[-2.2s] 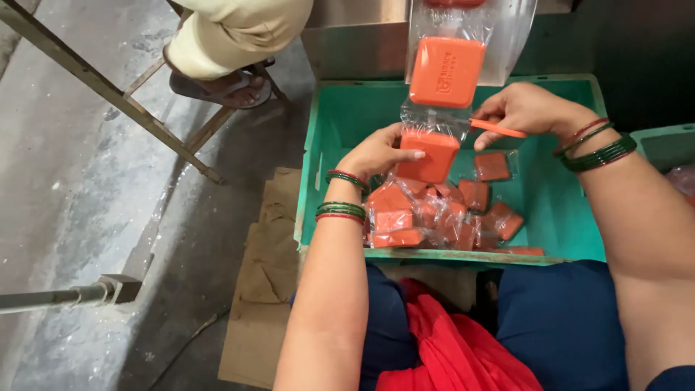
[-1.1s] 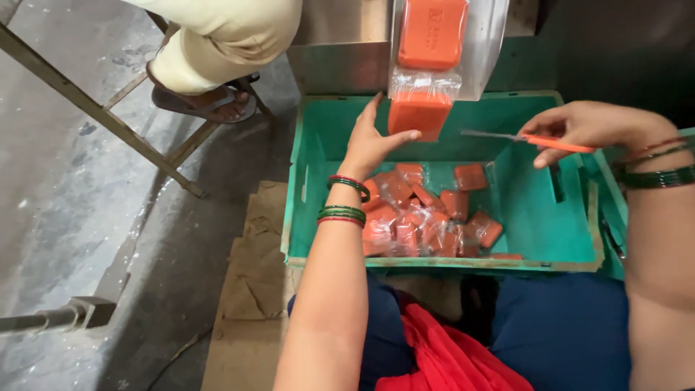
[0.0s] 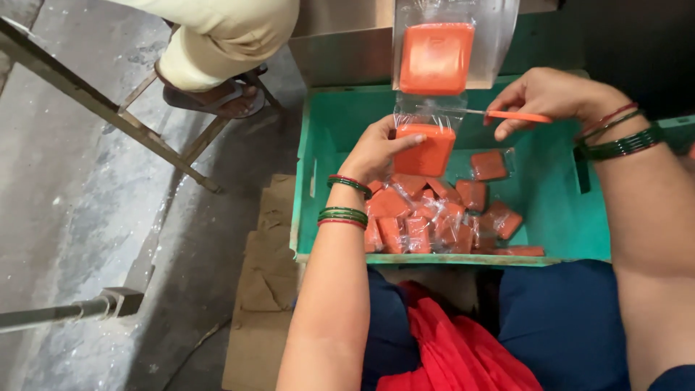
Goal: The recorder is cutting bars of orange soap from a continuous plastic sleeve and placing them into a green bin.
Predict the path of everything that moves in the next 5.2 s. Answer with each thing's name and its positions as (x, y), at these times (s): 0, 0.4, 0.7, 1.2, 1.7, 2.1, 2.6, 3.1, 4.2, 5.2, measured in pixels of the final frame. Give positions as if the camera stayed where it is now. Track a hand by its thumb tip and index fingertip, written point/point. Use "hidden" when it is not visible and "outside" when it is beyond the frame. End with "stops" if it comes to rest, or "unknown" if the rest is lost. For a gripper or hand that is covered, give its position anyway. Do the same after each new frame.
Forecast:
orange-handled scissors: (494, 114) (470, 115) (450, 125) (547, 135) (556, 121) (527, 105) (511, 108) (486, 113) (551, 134) (522, 111)
orange soap bar: (424, 150) (418, 156) (416, 172) (466, 233) hidden hidden hidden hidden hidden hidden
orange soap bar: (437, 59) (437, 59) (437, 59) (432, 95) (436, 118) (433, 133) (432, 145) (431, 152) hidden hidden
orange soap bar: hidden hidden (444, 20) (444, 20) (444, 20) (444, 20) (444, 20) (444, 20) (444, 20) (467, 137)
left hand: (421, 137)/(422, 123) (419, 143)/(417, 134) (421, 160)/(421, 147) (428, 126)/(408, 97) (433, 119)/(427, 105) (428, 139)/(426, 122) (429, 152)/(426, 136) (429, 158)/(430, 139) (435, 135)/(405, 107) (436, 153)/(435, 141)
right hand: (500, 139)/(492, 121) (473, 141)/(470, 122) (456, 148)/(453, 132) (548, 162)/(539, 144) (558, 147)/(542, 133) (531, 131)/(515, 119) (517, 136)/(507, 120) (493, 139)/(483, 120) (556, 163)/(544, 140) (530, 139)/(511, 119)

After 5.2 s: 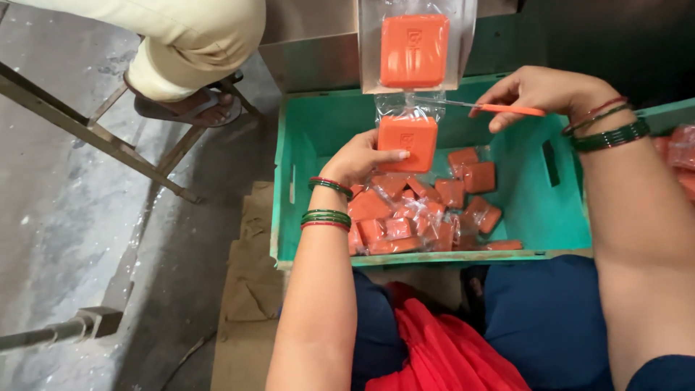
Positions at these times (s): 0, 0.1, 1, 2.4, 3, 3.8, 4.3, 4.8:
orange-handled scissors: (486, 108) (482, 109) (436, 126) (497, 105) (472, 106) (435, 122) (486, 136) (526, 110)
orange soap bar: (407, 144) (405, 147) (383, 182) hidden hidden hidden hidden hidden
orange soap bar: (414, 51) (414, 51) (414, 51) (403, 132) (403, 146) (397, 162) (402, 230) (402, 230)
orange soap bar: hidden hidden (401, 35) (401, 35) (401, 35) (401, 35) (401, 35) (418, 109)
left hand: (405, 152)/(404, 140) (405, 156)/(402, 145) (393, 181)/(391, 166) (396, 139)/(392, 119) (402, 152)/(400, 127) (397, 169)/(395, 144) (384, 185)/(361, 157) (404, 110)/(397, 98)
right hand: (495, 135)/(477, 115) (491, 136)/(475, 118) (439, 149)/(437, 136) (501, 132)/(488, 115) (479, 132)/(471, 109) (441, 146)/(441, 126) (497, 160)/(486, 141) (529, 138)/(517, 120)

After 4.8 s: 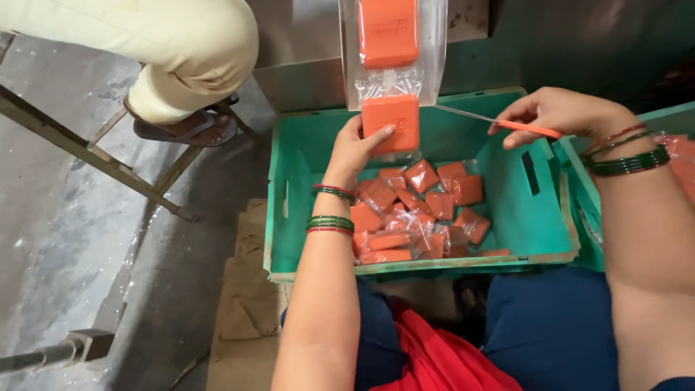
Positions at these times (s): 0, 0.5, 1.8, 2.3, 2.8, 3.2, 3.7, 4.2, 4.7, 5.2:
orange-handled scissors: (503, 124) (470, 111) (417, 132) (482, 137) (503, 124) (506, 125) (495, 135) (446, 127) (428, 127) (433, 145)
orange soap bar: (391, 124) (393, 144) (386, 190) (446, 250) hidden hidden hidden hidden hidden hidden
orange soap bar: (389, 30) (389, 30) (389, 30) (389, 30) (386, 120) (366, 128) (364, 144) (375, 166) (376, 173) (378, 190)
orange soap bar: hidden hidden (397, 44) (397, 44) (397, 44) (409, 87) (413, 185) stops
left hand: (388, 126)/(383, 115) (388, 152)/(381, 136) (383, 191)/(387, 170) (374, 171)/(345, 142) (389, 129)/(383, 123) (369, 149)/(354, 120) (365, 161)/(356, 137) (375, 181)/(373, 160) (379, 190)/(385, 162) (369, 213)/(370, 191)
right hand: (507, 149)/(496, 133) (474, 137)/(463, 120) (421, 156)/(418, 143) (486, 163)/(471, 149) (507, 153)/(491, 134) (507, 151)/(496, 135) (500, 161)/(496, 137) (454, 150)/(439, 136) (433, 149)/(428, 133) (440, 167)/(437, 146)

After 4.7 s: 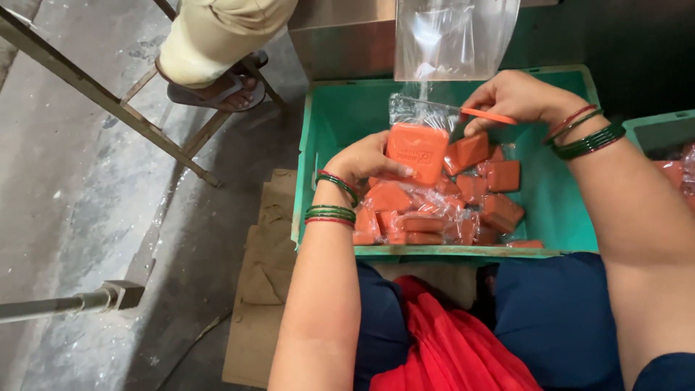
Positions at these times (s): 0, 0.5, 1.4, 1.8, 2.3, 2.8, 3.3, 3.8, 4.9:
orange-handled scissors: (467, 111) (471, 130) (556, 136) (547, 118) (496, 103) (465, 111) (451, 121) (487, 140) (530, 109)
orange soap bar: (416, 153) (412, 171) hidden hidden hidden hidden hidden hidden hidden
empty clear plastic wrapper: (432, 41) (432, 41) (431, 113) (422, 120) (421, 126) (416, 134) (418, 145) (421, 211) hidden
orange soap bar: hidden (445, 15) (445, 15) (445, 15) (445, 15) (445, 15) (445, 15) (445, 15) (471, 125)
left hand: (411, 173)/(418, 145) (396, 197)/(399, 175) (437, 109)/(429, 95) (424, 122)/(422, 108) (424, 146)/(428, 133) (420, 155)/(423, 147) (415, 169)/(418, 159) (405, 177)/(359, 140) (426, 139)/(425, 123)
right hand: (471, 135)/(465, 118) (476, 154)/(474, 132) (557, 164)/(554, 129) (551, 145)/(530, 125) (499, 130)/(488, 116) (472, 135)/(461, 123) (457, 141)/(451, 133) (498, 163)/(481, 150) (532, 136)/(515, 119)

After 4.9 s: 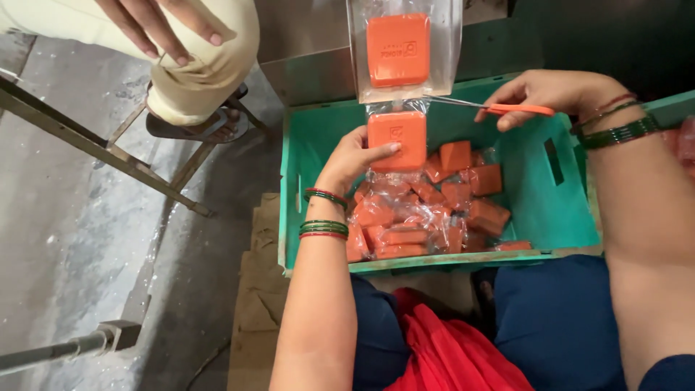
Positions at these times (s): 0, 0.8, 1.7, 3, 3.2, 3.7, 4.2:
orange-handled scissors: (494, 108) (439, 117) (439, 137) (477, 97) (469, 100) (443, 110) (431, 120)
orange soap bar: (396, 141) (371, 164) (378, 200) hidden hidden hidden hidden
orange soap bar: (397, 50) (397, 50) (397, 50) (402, 140) (396, 145) (386, 158) (379, 169)
left hand: (396, 147)/(395, 130) (392, 166)/(394, 145) (381, 201)/(377, 170) (402, 148)/(401, 131) (398, 153)/(397, 136) (394, 166)/(393, 146) (386, 175)/(387, 153)
right hand: (498, 134)/(482, 119) (445, 139)/(439, 126) (445, 161)/(443, 149) (483, 126)/(469, 103) (476, 126)/(467, 109) (450, 134)/(441, 120) (439, 144)/(436, 131)

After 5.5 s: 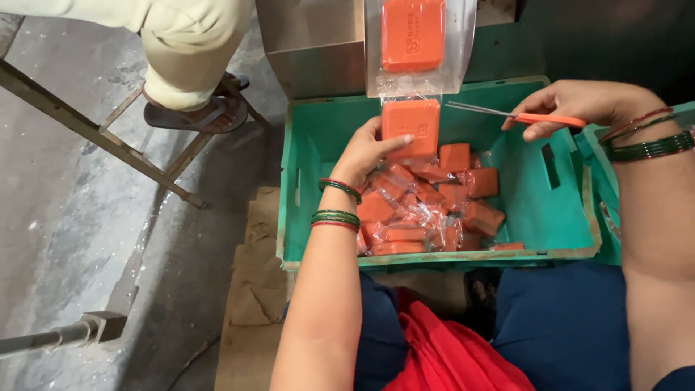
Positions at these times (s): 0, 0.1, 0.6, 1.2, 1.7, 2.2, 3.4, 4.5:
orange-handled scissors: (521, 116) (524, 116) (490, 115) (476, 118) (449, 130) (432, 140) (520, 115) (451, 126)
orange soap bar: (410, 129) (412, 132) (417, 143) (401, 149) (398, 164) (397, 182) hidden hidden
orange soap bar: (413, 35) (413, 35) (413, 35) (413, 35) (413, 35) (413, 35) (434, 125) (394, 149)
left hand: (410, 137)/(403, 122) (407, 131)/(403, 125) (407, 146)/(410, 135) (404, 157)/(409, 144) (403, 170)/(404, 157) (400, 190)/(403, 178) (407, 132)/(409, 124) (398, 154)/(400, 145)
right hand: (520, 144)/(509, 130) (525, 144)/(509, 131) (494, 141)/(476, 123) (483, 143)/(462, 126) (456, 152)/(448, 136) (439, 162)/(437, 146) (517, 143)/(505, 121) (457, 148)/(451, 132)

